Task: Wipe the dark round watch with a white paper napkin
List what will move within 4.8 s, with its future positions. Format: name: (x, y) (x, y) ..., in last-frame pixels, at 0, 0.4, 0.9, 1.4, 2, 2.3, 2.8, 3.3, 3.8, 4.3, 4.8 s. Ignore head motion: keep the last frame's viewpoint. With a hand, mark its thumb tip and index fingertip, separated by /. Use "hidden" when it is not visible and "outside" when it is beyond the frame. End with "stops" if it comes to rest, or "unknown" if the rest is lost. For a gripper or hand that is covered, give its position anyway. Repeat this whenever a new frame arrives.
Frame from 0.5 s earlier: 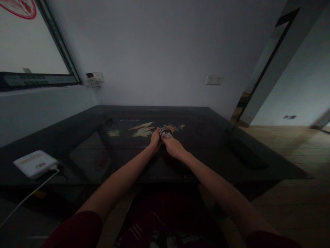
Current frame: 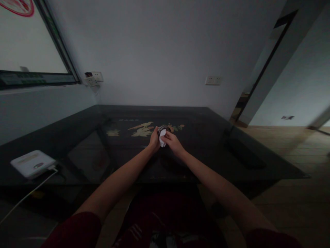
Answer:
dark round watch: (164, 133) (165, 130) (169, 128) (163, 133) (165, 133) (166, 133) (165, 132) (165, 135) stops
white paper napkin: (162, 138) (170, 132) (175, 130) (163, 135) (167, 133) (167, 133) (166, 137) (164, 137) (168, 135) (166, 141) (165, 138)
left hand: (158, 127)/(162, 129) (159, 127)/(165, 125) (162, 125)/(167, 122) (158, 123)/(165, 132) (163, 128)/(168, 131) (162, 126)/(168, 130) (162, 126)/(164, 127) (161, 128)/(165, 129) stops
right hand: (160, 137)/(158, 135) (161, 135)/(164, 132) (167, 133)/(169, 130) (165, 140)/(159, 138) (169, 139)/(165, 139) (169, 139)/(164, 139) (162, 139)/(160, 137) (165, 142)/(160, 142) (166, 142)/(164, 140) (165, 142)/(163, 142) (166, 143)/(163, 144)

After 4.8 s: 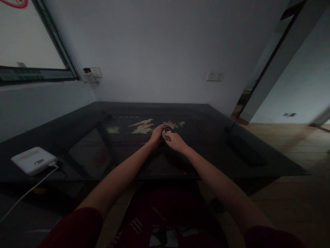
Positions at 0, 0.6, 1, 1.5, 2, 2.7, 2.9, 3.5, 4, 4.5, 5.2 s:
right hand: (167, 140)/(163, 141) (168, 139)/(164, 137) (167, 137)/(163, 135) (168, 139)/(163, 138) (167, 138)/(164, 135) (165, 139)/(161, 138) (167, 140)/(162, 139) (168, 139)/(163, 137) (165, 137)/(165, 137) (166, 140)/(164, 138) (166, 135)/(164, 134)

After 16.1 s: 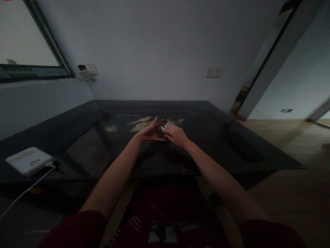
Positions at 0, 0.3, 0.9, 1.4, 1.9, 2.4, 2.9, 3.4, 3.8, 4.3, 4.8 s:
white paper napkin: (165, 128) (163, 129) (166, 131) (166, 131) (167, 130) (164, 133) (164, 136) (170, 131) (169, 131) (164, 136) (169, 130)
left hand: (158, 118)/(167, 125) (158, 120)/(166, 132) (162, 121)/(167, 127) (161, 119)/(164, 118) (163, 124)/(166, 124) (162, 122)/(166, 124) stops
right hand: (164, 136)/(163, 135) (164, 138)/(162, 137) (165, 138)/(163, 138) (163, 132)/(160, 127) (166, 136)/(162, 135) (166, 139)/(161, 139) (164, 137)/(161, 136) (166, 137)/(165, 133) (166, 139)/(161, 138) (162, 138)/(161, 136) (166, 137)/(164, 133)

